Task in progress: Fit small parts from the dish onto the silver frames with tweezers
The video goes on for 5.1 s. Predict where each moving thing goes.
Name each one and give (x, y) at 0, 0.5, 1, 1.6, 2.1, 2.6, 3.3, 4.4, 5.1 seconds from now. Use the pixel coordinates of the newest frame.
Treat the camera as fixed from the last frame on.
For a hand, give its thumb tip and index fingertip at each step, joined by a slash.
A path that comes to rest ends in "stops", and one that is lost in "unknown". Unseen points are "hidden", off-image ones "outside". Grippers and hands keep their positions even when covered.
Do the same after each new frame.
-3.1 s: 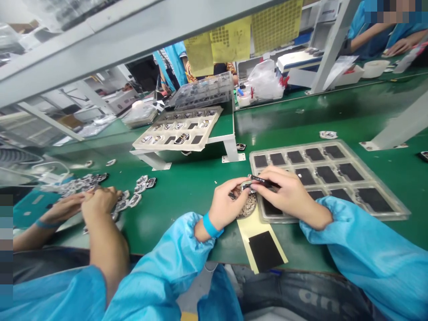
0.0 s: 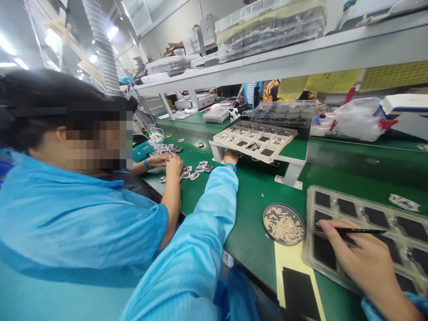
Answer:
black tweezers: (351, 231) (337, 233) (331, 230) (308, 253) (318, 251) (379, 235) (355, 234) (370, 224) outside
clear tray with black pads: (371, 239) (371, 239) (371, 239) (371, 239) (371, 239) (371, 239) (371, 239) (371, 239) (398, 223)
silver frame with dark rim: (314, 175) (314, 175) (276, 167) (301, 203) (306, 214) (303, 216) (304, 219) (311, 217) (295, 199)
left hand: (241, 150)/(236, 147) (280, 171)/(270, 159) (276, 169)/(271, 161) (310, 217)/(308, 195) (311, 223)/(317, 208) (313, 217)/(310, 213) (304, 218)/(315, 215) (301, 212)/(313, 210) (296, 198)/(292, 188)
right hand: (324, 227)/(324, 229) (310, 223)/(305, 220) (308, 227)/(307, 225) (291, 264)/(292, 256) (296, 259)/(298, 259) (337, 224)/(342, 226) (323, 223)/(327, 223) (357, 217)/(351, 225) outside

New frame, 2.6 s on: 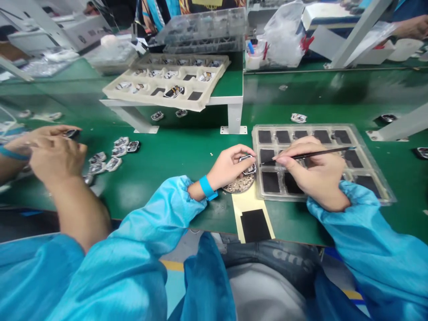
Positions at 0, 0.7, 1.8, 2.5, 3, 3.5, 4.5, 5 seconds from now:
black tweezers: (309, 154) (291, 161) (303, 147) (414, 159) hidden hidden hidden hidden
clear tray with black pads: (318, 162) (318, 162) (318, 162) (324, 134) hidden hidden hidden hidden
silver frame with dark rim: (247, 164) (250, 166) (248, 164) (233, 146) (231, 145) (229, 144) (221, 139) (222, 140)
left hand: (258, 160)/(256, 156) (251, 164)/(259, 156) (247, 159)/(257, 152) (241, 146)/(236, 137) (239, 146)/(236, 136) (236, 143)/(233, 134) (230, 139)/(229, 131) (230, 139)/(229, 131)
right hand: (277, 159)/(281, 158) (267, 162)/(269, 160) (294, 145)/(289, 155) (362, 170)/(360, 161) unknown

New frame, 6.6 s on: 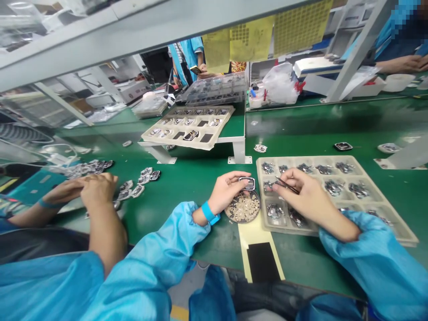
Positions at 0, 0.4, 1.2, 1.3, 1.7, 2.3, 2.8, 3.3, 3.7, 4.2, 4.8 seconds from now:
black tweezers: (288, 185) (283, 185) (276, 185) (276, 186) (277, 186) (277, 185) (274, 187) (273, 184) (273, 186) (279, 185) (271, 196)
silver frame with dark rim: (247, 184) (248, 188) (257, 189) (257, 189) (258, 189) (258, 190) (259, 192) (258, 191) (257, 192) (258, 195) (254, 195)
small circuit board: (269, 186) (262, 189) (259, 190) (259, 191) (258, 191) (259, 191) (259, 192) (258, 191) (257, 191) (258, 195) (235, 176)
left hand: (251, 181)/(250, 175) (253, 181)/(251, 180) (255, 193)/(259, 178) (256, 194)/(259, 179) (257, 197)/(260, 180) (259, 198)/(259, 181) (261, 198)/(262, 184) (262, 195)/(263, 187) (262, 196)/(260, 190) (258, 197)/(261, 190) (255, 198)/(262, 189)
right hand: (272, 186)/(280, 185) (265, 191)/(266, 191) (262, 192)/(267, 201) (261, 193)/(266, 201) (262, 192)/(267, 201) (262, 191)/(267, 200) (259, 195)/(260, 191) (259, 195)/(262, 195) (255, 195)/(261, 194) (269, 187)/(267, 188) (266, 198)/(260, 195)

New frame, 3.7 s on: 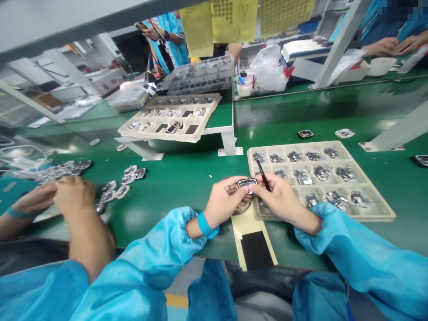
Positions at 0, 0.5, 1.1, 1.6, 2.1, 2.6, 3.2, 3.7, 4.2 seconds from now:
black tweezers: (263, 177) (270, 175) (262, 187) (243, 188) (273, 179) (261, 203) (251, 214) (258, 215) (286, 178)
silver frame with dark rim: (247, 184) (249, 187) (245, 186) (209, 157) hidden hidden hidden hidden hidden
silver frame with white rim: (237, 136) (237, 136) (237, 136) (237, 136) (224, 150) (211, 162) (236, 181) (237, 181) (238, 188)
small circuit board: (247, 183) (249, 187) (225, 169) (209, 157) hidden hidden hidden hidden hidden
left hand: (253, 187)/(251, 181) (249, 189)/(252, 181) (246, 190)/(253, 180) (209, 158)/(209, 151) unknown
right hand: (245, 186)/(252, 185) (260, 178)/(257, 179) (256, 189)/(251, 186) (245, 192)/(242, 189) (260, 179)/(255, 179) (250, 217)/(250, 211) (243, 228)/(244, 221) (248, 227)/(250, 225) (266, 183)/(268, 180)

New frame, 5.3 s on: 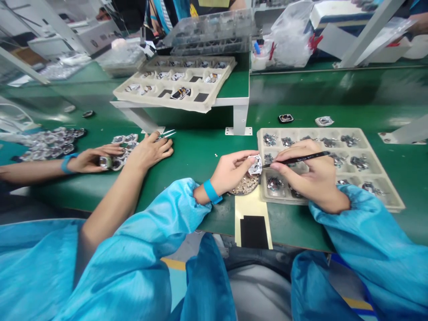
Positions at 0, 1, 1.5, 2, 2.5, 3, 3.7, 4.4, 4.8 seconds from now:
black tweezers: (298, 160) (300, 153) (314, 144) (282, 164) (283, 154) (279, 154) (278, 155) (274, 159) (275, 157)
silver frame with white rim: (255, 164) (250, 160) (254, 167) (256, 160) (259, 156) (259, 158) stops
small circuit board: hidden (290, 157) (296, 148) (264, 164) (261, 161) (259, 161) stops
left hand: (258, 159)/(260, 153) (259, 164)/(253, 152) (263, 163)/(258, 160) (256, 161)/(259, 152) (261, 171)/(259, 144) (263, 170)/(259, 145) (260, 167)/(261, 149) (264, 171)/(262, 155) (262, 165)/(258, 162)
right hand: (275, 166)/(277, 161) (292, 162)/(294, 151) (298, 148)/(304, 146) (269, 169)/(265, 170) (266, 163)/(268, 173) (265, 160)/(264, 169) (264, 161)/(265, 174) (261, 164)/(261, 161) (260, 164)/(265, 166)

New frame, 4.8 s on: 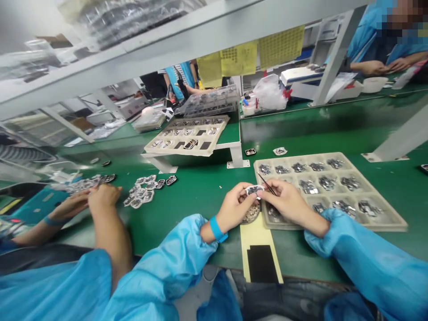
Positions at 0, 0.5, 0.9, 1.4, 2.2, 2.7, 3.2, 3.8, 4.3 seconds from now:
black tweezers: (267, 185) (266, 183) (272, 176) (269, 191) (264, 192) (263, 192) (255, 196) (267, 207) (279, 187)
silver frame with white rim: (254, 190) (252, 189) (253, 182) (251, 191) (247, 192) (244, 191) (213, 170) (172, 184) (172, 184)
small circuit board: (254, 190) (252, 189) (254, 181) hidden hidden hidden hidden hidden hidden
left hand: (258, 193)/(256, 190) (255, 192)/(252, 189) (259, 185)/(255, 182) (256, 193)/(257, 190) (251, 195)/(255, 190) (250, 194)/(252, 190) (215, 169)/(217, 168) (206, 169)/(197, 166) (214, 166)/(212, 160)
right hand: (256, 192)/(262, 193) (252, 191)/(258, 191) (256, 184)/(261, 185) (264, 194)/(262, 190) (259, 193)/(257, 193) (258, 194)/(255, 191) (254, 199)/(252, 197) (264, 212)/(260, 208) (271, 192)/(273, 196)

